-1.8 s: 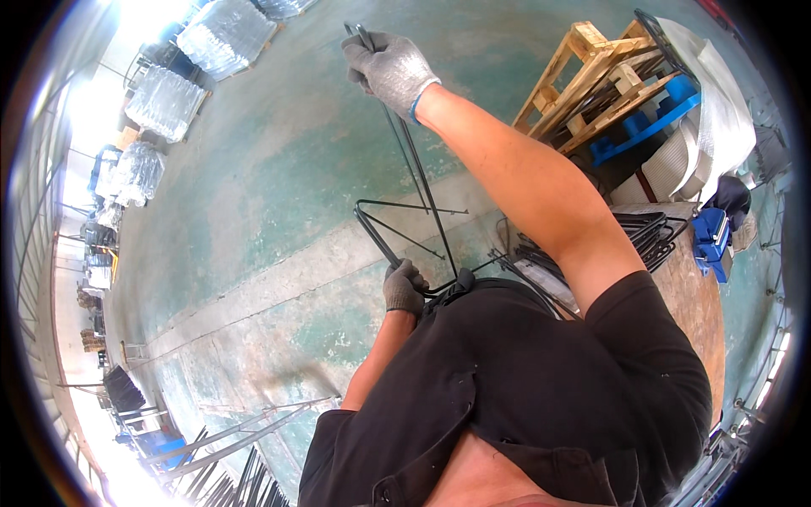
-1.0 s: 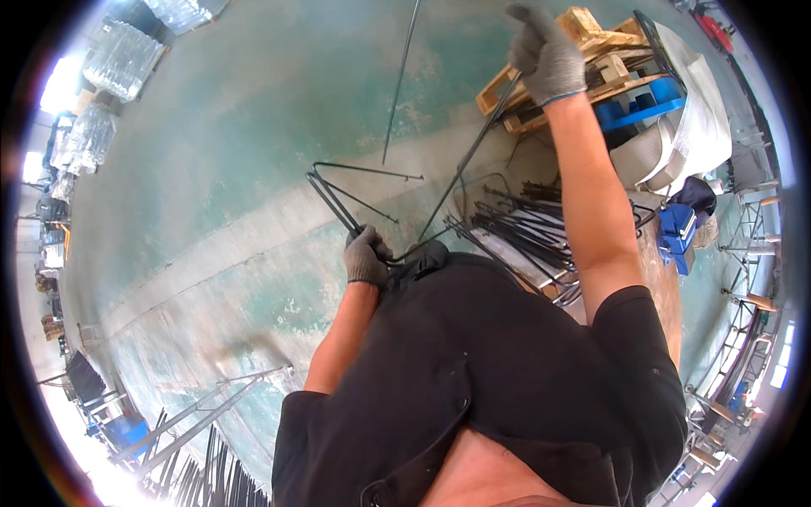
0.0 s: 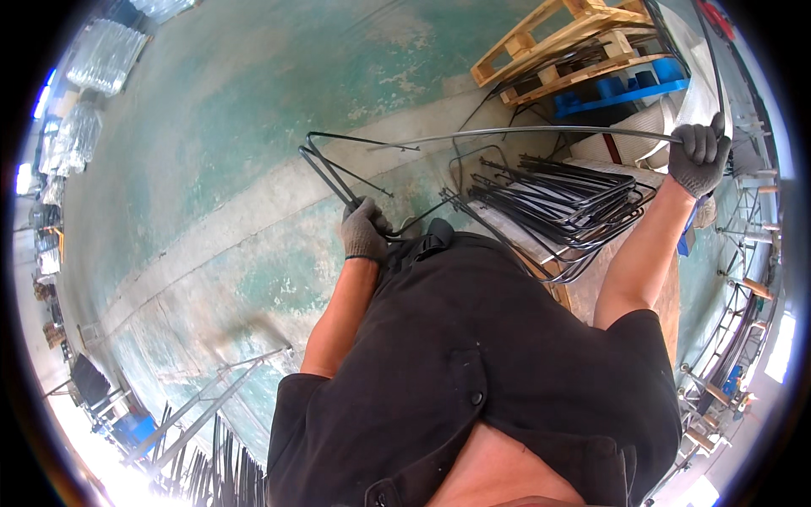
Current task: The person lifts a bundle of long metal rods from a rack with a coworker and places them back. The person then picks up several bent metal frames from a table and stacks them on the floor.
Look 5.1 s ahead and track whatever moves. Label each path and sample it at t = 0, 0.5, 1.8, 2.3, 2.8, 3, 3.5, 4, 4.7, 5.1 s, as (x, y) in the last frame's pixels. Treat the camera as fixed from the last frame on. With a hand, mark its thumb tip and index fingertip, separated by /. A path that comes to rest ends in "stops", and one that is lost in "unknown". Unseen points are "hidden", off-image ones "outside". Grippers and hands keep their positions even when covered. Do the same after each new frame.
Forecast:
pair of bent black metal frames with studded ends: (329, 179) (331, 170) (358, 151) (358, 150) (353, 154) (358, 156) (357, 177) (372, 173) (374, 163) (376, 161)
single U-shaped black metal frame: (717, 82) (741, 152) (760, 186) (747, 173) (736, 217) (719, 218) (680, 184) (614, 197) hidden hidden
bundle of U-shaped black metal frames: (577, 200) (577, 200) (577, 200) (577, 200) (577, 200) (577, 200) (577, 200) (577, 200) (608, 197) (596, 163)
left hand: (369, 199)/(367, 200) (367, 195)/(365, 203) (390, 181)/(385, 185) (393, 179)/(388, 182) (383, 178)/(382, 185) (386, 180)/(386, 186) (381, 195)/(381, 199) (393, 193)/(394, 196) (398, 187)/(397, 191) (398, 186)/(398, 189)
right hand: (730, 143)/(718, 116) (731, 204)/(730, 196) (723, 243)/(731, 232) (717, 235)/(719, 232) (723, 269)/(727, 242) (711, 263)/(709, 233) (675, 214)/(664, 193) (597, 203)/(595, 204) (579, 192)/(599, 211) (567, 166)/(593, 173)

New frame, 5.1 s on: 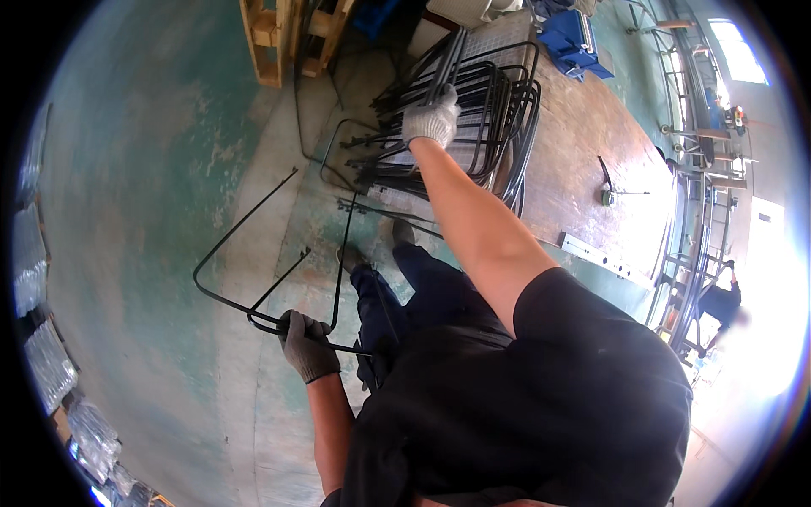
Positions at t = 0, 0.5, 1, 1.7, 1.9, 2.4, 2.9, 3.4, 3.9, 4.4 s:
pair of bent black metal frames with studded ends: (258, 316) (257, 316) (254, 312) (253, 296) (253, 292) (257, 299) (260, 299) (226, 245) (252, 154) (346, 119)
bundle of U-shaped black metal frames: (444, 79) (366, 68) (383, 78) (455, 113) (461, 119) (439, 124) (444, 140) (450, 124) (674, 208) (738, 357)
left hand: (295, 311)/(297, 315) (297, 308)/(300, 314) (298, 303)/(299, 309) (295, 292)/(293, 292) (294, 290)/(292, 289) (298, 296)/(297, 297) (295, 294)/(294, 294) (257, 249)/(261, 253) (275, 172)/(274, 181) (372, 118)/(366, 121)
right hand: (418, 111)/(450, 90) (337, 107)/(364, 81) (368, 130)/(396, 105) (440, 148)/(448, 146) (431, 148)/(436, 148) (420, 143)/(413, 150) (424, 163)/(413, 166) (434, 122)/(423, 126) (641, 167)/(594, 143) (744, 357)/(742, 308)

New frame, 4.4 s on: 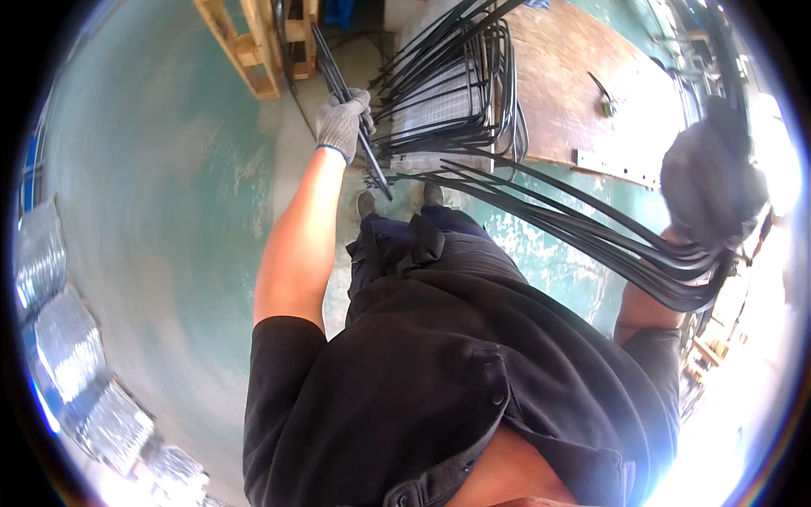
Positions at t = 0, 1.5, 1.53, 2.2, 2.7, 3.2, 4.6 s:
pair of bent black metal frames with studded ends: (345, 101) (448, 123) (458, 127) (469, 134) stops
bundle of U-shaped black metal frames: (722, 165) (698, 351) (693, 348) (525, 307) (475, 308) (466, 315) (429, 335)
left hand: (365, 91)/(361, 95) (489, 179)/(490, 179) (501, 189)/(501, 189) (491, 257)/(485, 278) (425, 283)/(423, 285) (413, 292)/(411, 287) (405, 296)/(404, 281)
right hand: (746, 184)/(714, 128) (719, 355)/(720, 339) (711, 351)/(712, 336) (523, 296)/(521, 291) (477, 300)/(471, 297) (525, 311)/(516, 312) (471, 343)/(467, 342)

